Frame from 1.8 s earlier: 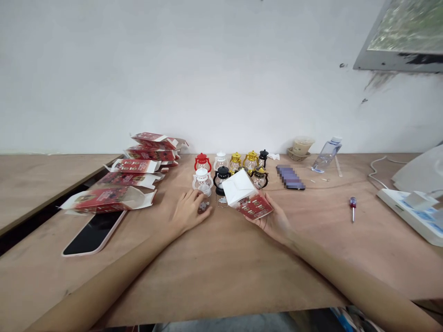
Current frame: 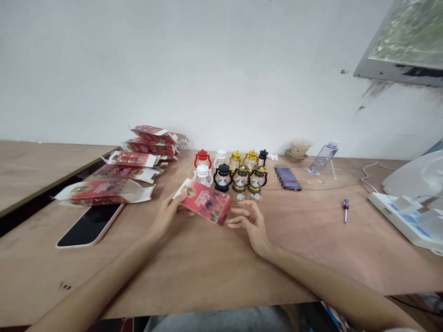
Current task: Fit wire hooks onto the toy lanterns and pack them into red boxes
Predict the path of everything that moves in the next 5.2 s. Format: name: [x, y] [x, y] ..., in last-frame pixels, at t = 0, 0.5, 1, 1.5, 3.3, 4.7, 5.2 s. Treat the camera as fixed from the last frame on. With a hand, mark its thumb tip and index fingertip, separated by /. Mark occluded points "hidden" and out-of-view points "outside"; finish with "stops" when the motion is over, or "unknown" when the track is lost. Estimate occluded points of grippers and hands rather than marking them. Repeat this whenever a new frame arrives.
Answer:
red printed cardboard box: [204, 201] [208, 204] [212, 209] [202, 200] [160, 182] [213, 144] [210, 142]
red toy lantern: hidden hidden hidden [214, 209] hidden [268, 189] [268, 189]
left hand: [190, 194]/[193, 191] [195, 200]/[192, 185] [201, 209]/[198, 187] [183, 188]/[189, 190] [137, 171]/[142, 167] [218, 155]/[215, 129] [219, 156]/[226, 136]
right hand: [235, 219]/[238, 207] [230, 218]/[234, 207] [229, 228]/[232, 205] [233, 223]/[223, 222] unknown

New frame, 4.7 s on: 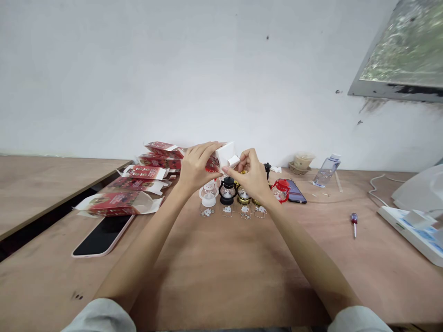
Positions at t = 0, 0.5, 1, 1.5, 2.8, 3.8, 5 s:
red printed cardboard box: [220, 159] [217, 157] [227, 173] [230, 177] [225, 159] [227, 157] [210, 171]
left hand: [225, 168]/[222, 145] [226, 169]/[232, 152] [234, 179]/[238, 160] [231, 180]/[237, 167] [234, 184]/[230, 145] [228, 173]/[229, 147] [211, 169]/[203, 170]
right hand: [224, 168]/[240, 162] [238, 166]/[233, 150] [246, 171]/[243, 166] [252, 179]/[240, 174] [240, 178]/[246, 157] [239, 177]/[252, 172] [224, 183]/[226, 180]

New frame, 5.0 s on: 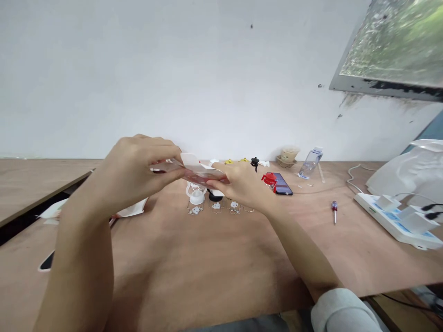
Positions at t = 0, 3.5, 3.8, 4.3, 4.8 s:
red printed cardboard box: [194, 169] [105, 185] stops
red toy lantern: [269, 183] [223, 222] [221, 221] [214, 227] [206, 219]
left hand: [191, 166]/[183, 168] [208, 233]/[209, 215] [216, 237]/[211, 223] [212, 241]/[206, 227] [196, 215]/[196, 220]
right hand: [209, 180]/[211, 177] [236, 210]/[233, 209] [234, 213]/[234, 210] [226, 227]/[229, 233] [234, 211]/[235, 224]

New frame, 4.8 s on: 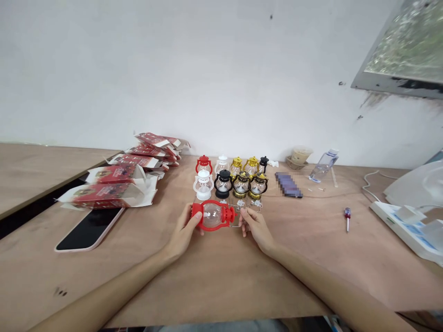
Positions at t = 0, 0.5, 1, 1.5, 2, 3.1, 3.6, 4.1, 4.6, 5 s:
red toy lantern: [212, 215] [220, 223] [208, 216] [191, 217] [200, 225] [209, 233] [208, 231] [199, 221] [199, 221] [204, 228]
wire hook: [236, 217] [246, 222] [248, 214] [279, 198] [271, 202] [272, 206] stops
left hand: [203, 210]/[202, 215] [213, 220]/[210, 220] [203, 219]/[195, 211] [205, 220]/[195, 205] [206, 229]/[205, 214] [216, 237]/[223, 226] [218, 235]/[223, 223] [207, 224]/[209, 210] [208, 226]/[210, 211] [214, 232]/[216, 215]
right hand: [241, 209]/[241, 223] [238, 225]/[240, 231] [254, 205]/[251, 217] [280, 199]/[284, 205] [275, 208]/[272, 210] [222, 239]/[222, 243] [225, 236]/[224, 240] [262, 198]/[262, 200] [269, 199]/[267, 197] [231, 226]/[230, 228]

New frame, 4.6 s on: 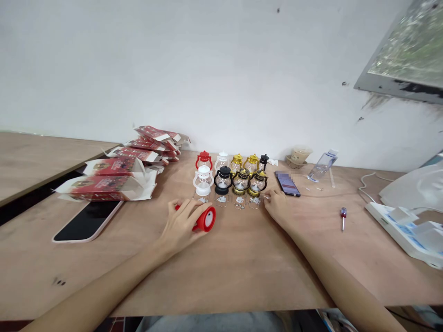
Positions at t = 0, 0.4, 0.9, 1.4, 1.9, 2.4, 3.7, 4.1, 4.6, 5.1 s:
red toy lantern: [198, 216] [203, 223] [207, 226] [206, 224] [207, 223] [207, 225] [197, 212] [197, 213] [205, 222] [204, 224]
left hand: [207, 221]/[209, 206] [212, 227]/[216, 211] [218, 230]/[220, 217] [218, 227]/[219, 214] [217, 227]/[219, 211] [219, 229]/[219, 213] [206, 215]/[206, 202] [204, 216]/[205, 202] [215, 226]/[213, 212] [218, 226]/[218, 216]
right hand: [267, 196]/[266, 194] [229, 222]/[229, 223] [216, 232]/[223, 234] [217, 229]/[223, 228] [217, 229]/[217, 219] [218, 232]/[217, 221] [238, 216]/[239, 224] [274, 201]/[271, 200] [223, 224]/[223, 226] [221, 229]/[222, 224]

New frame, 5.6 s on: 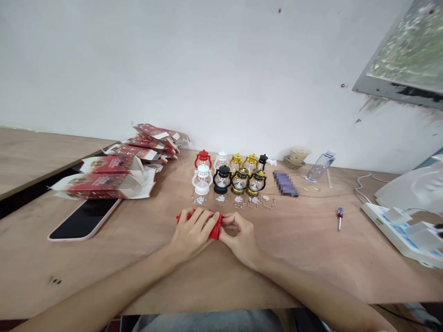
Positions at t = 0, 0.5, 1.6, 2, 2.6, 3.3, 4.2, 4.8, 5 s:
red toy lantern: [203, 223] [202, 223] [201, 222] [202, 223] [203, 223] [205, 215] [201, 212] [206, 216] [206, 215]
left hand: [216, 224]/[218, 216] [217, 224]/[216, 215] [215, 223]/[214, 213] [216, 224]/[215, 213] [217, 225]/[215, 214] [216, 221]/[226, 218] [208, 218]/[202, 201] [209, 223]/[210, 206] [209, 225]/[210, 207]
right hand: [220, 229]/[222, 227] [220, 228]/[222, 230] [219, 225]/[217, 227] [219, 226]/[219, 228] [220, 228]/[219, 229] [222, 220]/[218, 219] [264, 198]/[265, 198] [271, 198]/[267, 197] [272, 197]/[267, 196]

